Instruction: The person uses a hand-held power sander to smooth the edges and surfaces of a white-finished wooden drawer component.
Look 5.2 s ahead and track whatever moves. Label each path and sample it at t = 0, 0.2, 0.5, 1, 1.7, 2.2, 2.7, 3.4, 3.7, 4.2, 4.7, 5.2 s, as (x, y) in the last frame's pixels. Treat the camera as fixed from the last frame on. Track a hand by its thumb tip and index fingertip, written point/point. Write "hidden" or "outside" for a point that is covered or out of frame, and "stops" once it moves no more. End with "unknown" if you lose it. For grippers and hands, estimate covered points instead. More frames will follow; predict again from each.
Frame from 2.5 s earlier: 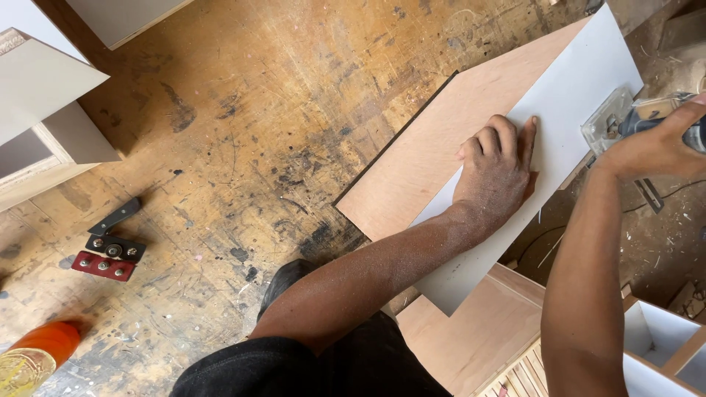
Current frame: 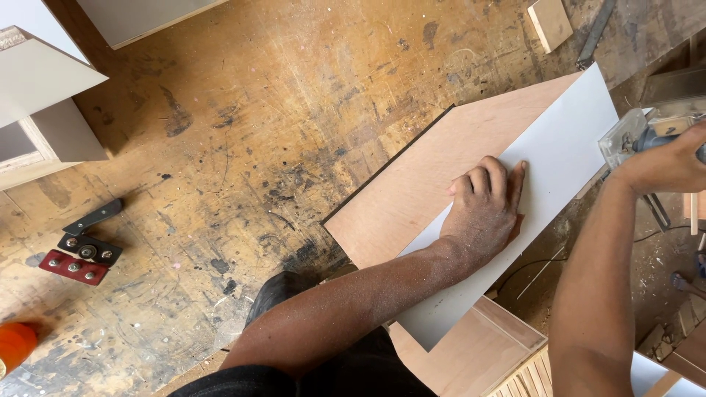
red and black power trimmer: hidden (674, 141) (675, 138) outside (553, 275) (542, 272) (562, 274) (579, 281) (606, 309) (599, 356) outside (494, 373)
white-finished wooden drawer: (485, 204) (486, 203) (486, 204) (518, 201) (517, 176) (565, 172) (570, 128) (545, 157) (518, 152) (520, 160) (518, 169) (516, 173)
left hand: (523, 212)/(528, 161) (523, 212)/(528, 160) (523, 213)/(527, 160) (536, 208)/(538, 153) (512, 260)/(508, 249) (544, 242)/(544, 178) (639, 75)/(556, 87) (587, 84)/(520, 133) (557, 83)/(490, 120) (495, 150)/(439, 138) (491, 157)/(441, 147) (489, 157)/(445, 152)

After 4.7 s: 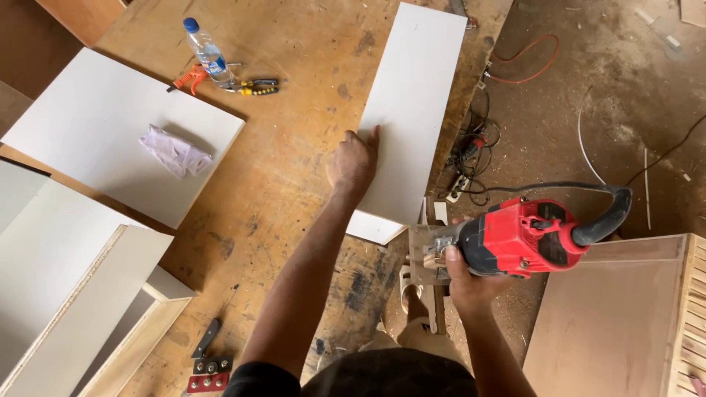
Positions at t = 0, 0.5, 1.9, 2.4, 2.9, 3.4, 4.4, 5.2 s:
red and black power trimmer: (505, 240) (465, 248) (463, 208) (474, 189) (486, 157) (476, 108) (462, 99) (466, 41)
white-finished wooden drawer: (406, 121) (407, 125) (400, 145) (401, 141) (402, 138) (410, 128) (371, 148) (409, 135)
left hand: (378, 128)/(356, 147) (379, 129)/(362, 148) (389, 129)/(372, 142) (390, 130)/(371, 143) (389, 131)/(370, 145) (389, 132)/(368, 143) (377, 122)/(364, 103) (403, 93)/(379, 108)
right hand: (444, 243)/(504, 216) (411, 233)/(477, 225) (433, 207)/(468, 202) (445, 191)/(494, 192) (449, 165)/(507, 167) (433, 117)/(498, 103) (443, 124)/(498, 106) (443, 67)/(494, 52)

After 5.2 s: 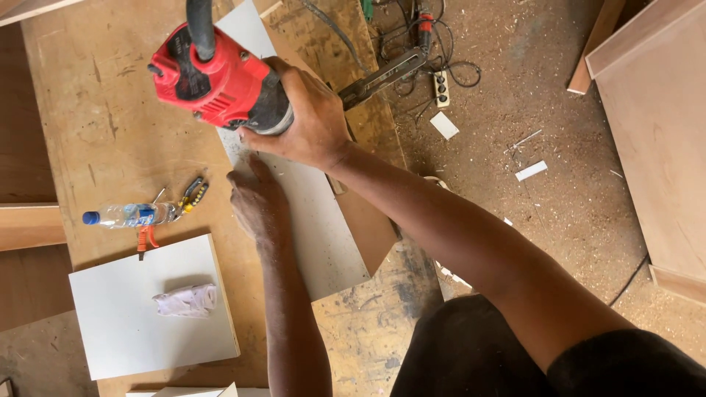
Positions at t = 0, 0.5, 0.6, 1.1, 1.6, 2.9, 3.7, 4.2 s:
red and black power trimmer: (226, 86) (203, 32) (205, 31) (245, 61) outside outside outside (462, 17)
white-finished wooden drawer: (300, 176) (292, 174) (297, 170) (309, 171) (298, 180) (285, 166) (273, 157) (278, 178)
left hand: (250, 155)/(250, 179) (251, 162)/(248, 185) (245, 154)/(240, 175) (240, 38)/(238, 52) (238, 50)/(230, 41) (257, 50)/(233, 45) (253, 89)/(216, 98) (301, 102)/(224, 102)
right hand: (239, 128)/(265, 65) (213, 83)/(241, 21) (211, 79)/(234, 18) (233, 97)/(255, 44) (204, 40)/outside outside outside (441, 55)/(461, 24)

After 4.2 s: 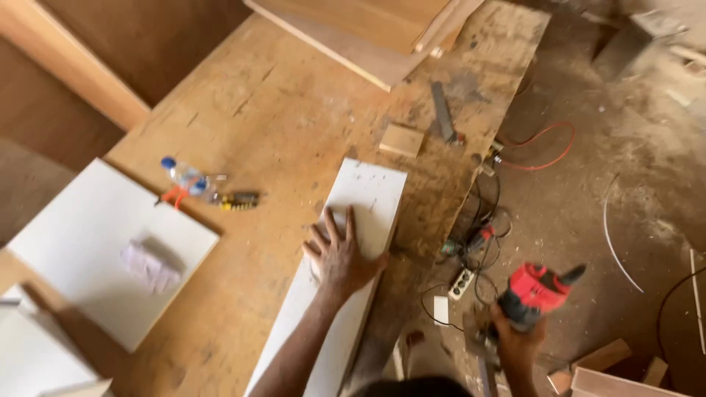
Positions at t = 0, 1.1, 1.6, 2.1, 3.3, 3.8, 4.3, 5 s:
red and black power trimmer: (527, 298) (429, 140) (401, 137) (400, 129) (366, 127) (349, 122) (340, 121) (332, 114)
left hand: (391, 253)/(348, 206) (329, 184)/(326, 214) (326, 183)/(329, 214) (327, 183)/(328, 212) (331, 178)/(333, 211) (330, 177)/(330, 210) (327, 183)/(329, 210) (327, 191)/(325, 209)
right hand: (496, 304)/(523, 299) (420, 178)/(406, 151) (395, 176)/(385, 141) (398, 172)/(384, 133) (357, 165)/(356, 124) (345, 155)/(343, 118) (331, 159)/(333, 119) (330, 146)/(331, 115)

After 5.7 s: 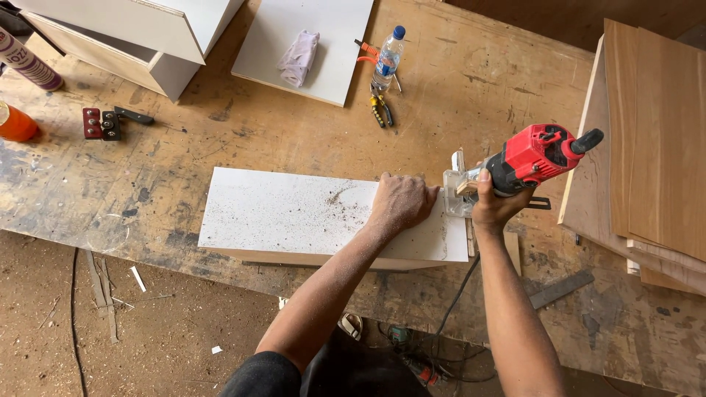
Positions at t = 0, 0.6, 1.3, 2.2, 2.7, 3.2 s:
red and black power trimmer: (526, 160) (525, 157) (524, 152) (526, 173) (528, 213) (560, 372)
white-finished wooden drawer: (334, 218) (333, 218) (338, 218) (341, 220) (348, 216) (349, 219)
left hand: (437, 187)/(415, 193) (438, 187)/(414, 193) (435, 176)/(415, 197) (432, 176)/(413, 195) (437, 176)/(414, 197) (403, 184)/(378, 174)
right hand: (489, 171)/(525, 158) (489, 167)/(523, 154) (484, 159)/(520, 149) (484, 178)/(524, 168) (477, 218)/(523, 204) (517, 354)/(544, 346)

